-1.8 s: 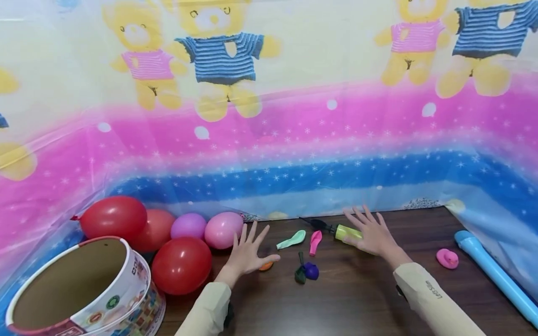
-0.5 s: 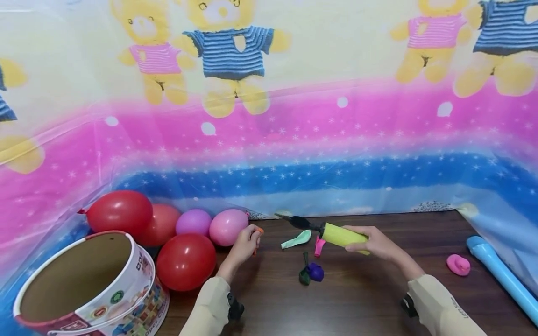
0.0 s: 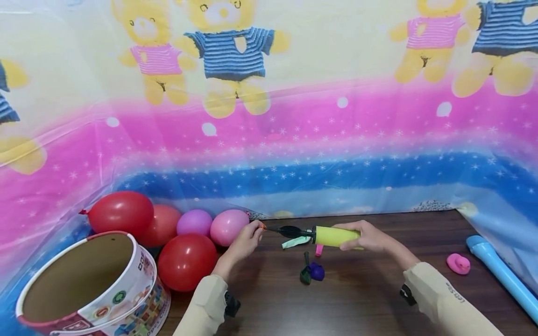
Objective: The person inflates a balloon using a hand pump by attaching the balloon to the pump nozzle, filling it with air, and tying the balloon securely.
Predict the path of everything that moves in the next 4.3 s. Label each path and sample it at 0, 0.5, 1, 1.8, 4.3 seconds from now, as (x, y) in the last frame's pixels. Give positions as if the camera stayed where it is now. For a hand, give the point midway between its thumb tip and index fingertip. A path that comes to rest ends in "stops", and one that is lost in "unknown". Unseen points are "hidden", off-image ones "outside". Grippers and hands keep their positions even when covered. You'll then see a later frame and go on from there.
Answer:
orange balloon: (261, 227) (272, 231) (263, 221) (246, 220) (210, 198)
yellow hand pump with black nozzle: (328, 236) (338, 236) (337, 240) (298, 256) (282, 251)
left hand: (260, 228) (272, 232) (267, 216) (253, 210) (222, 205)
right hand: (329, 233) (337, 232) (336, 237) (299, 252) (284, 246)

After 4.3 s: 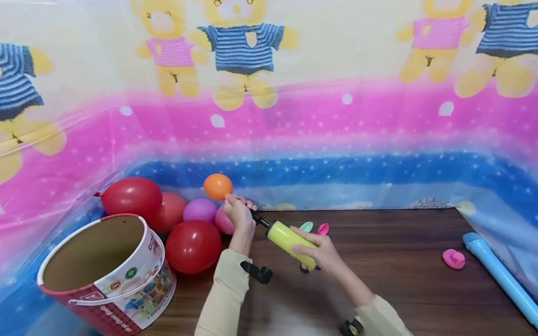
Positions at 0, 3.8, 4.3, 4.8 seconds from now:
yellow hand pump with black nozzle: (285, 238) (296, 236) (302, 237) (298, 234)
right hand: (287, 235) (297, 233) (303, 233) (301, 231)

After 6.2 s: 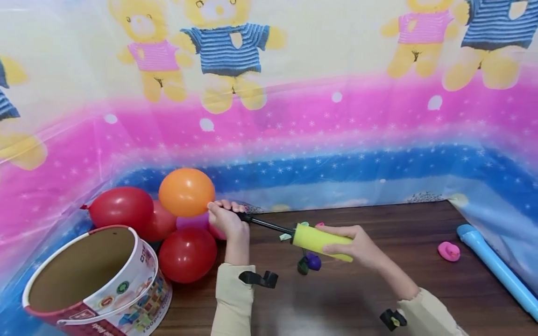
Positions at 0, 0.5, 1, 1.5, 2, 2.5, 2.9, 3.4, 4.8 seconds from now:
orange balloon: (187, 192) (187, 191) (188, 190) (195, 190) (210, 186) (213, 186) (238, 185) (246, 183) (232, 176)
yellow hand pump with black nozzle: hidden (305, 234) (310, 236) (318, 237) (347, 230) (346, 232) (351, 235) stops

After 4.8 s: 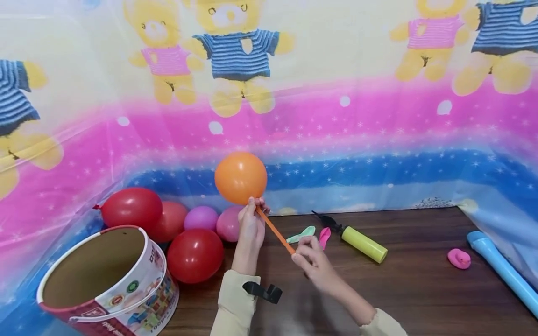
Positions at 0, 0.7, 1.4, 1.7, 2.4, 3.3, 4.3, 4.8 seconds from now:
orange balloon: (240, 178) (290, 193) (313, 232) (307, 243) (318, 237) (314, 265) (300, 192) (296, 215)
left hand: (252, 198) (285, 218) (282, 222) (275, 220) (283, 222) (287, 218) (305, 214) (317, 222)
right hand: (289, 251) (308, 189) (277, 210) (277, 214) (285, 219) (288, 232) (310, 203) (318, 206)

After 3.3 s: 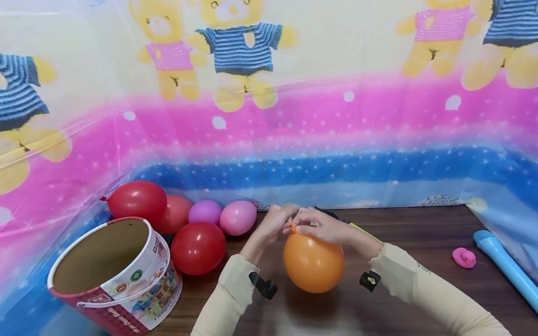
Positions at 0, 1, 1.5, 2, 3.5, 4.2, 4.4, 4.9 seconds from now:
orange balloon: (314, 260) (294, 188) (293, 212) (315, 166) (304, 227) (352, 191) (376, 191) (410, 202)
left hand: (288, 213) (307, 210) (318, 218) (300, 213) (310, 201) (296, 230) (296, 239) (307, 246)
right hand: (288, 227) (312, 199) (320, 202) (324, 189) (320, 187) (372, 196) (393, 200) (414, 216)

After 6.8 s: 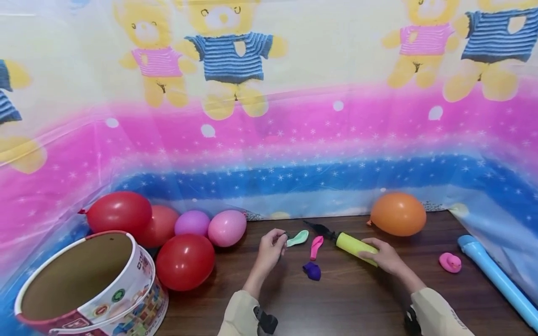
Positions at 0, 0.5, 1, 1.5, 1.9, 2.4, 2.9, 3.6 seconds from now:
yellow hand pump with black nozzle: (351, 245) (356, 245) (353, 248) (352, 251) (347, 252) (329, 251) (306, 252) (278, 256)
dark green balloon: (281, 250) (275, 244) (276, 244) (281, 246) (280, 234) (267, 223) (245, 222) (225, 218)
left hand: (281, 232) (274, 232) (279, 238) (286, 241) (276, 236) (271, 218) (248, 212) (229, 211)
right hand: (351, 243) (357, 239) (352, 240) (349, 241) (343, 241) (326, 241) (307, 243) (281, 245)

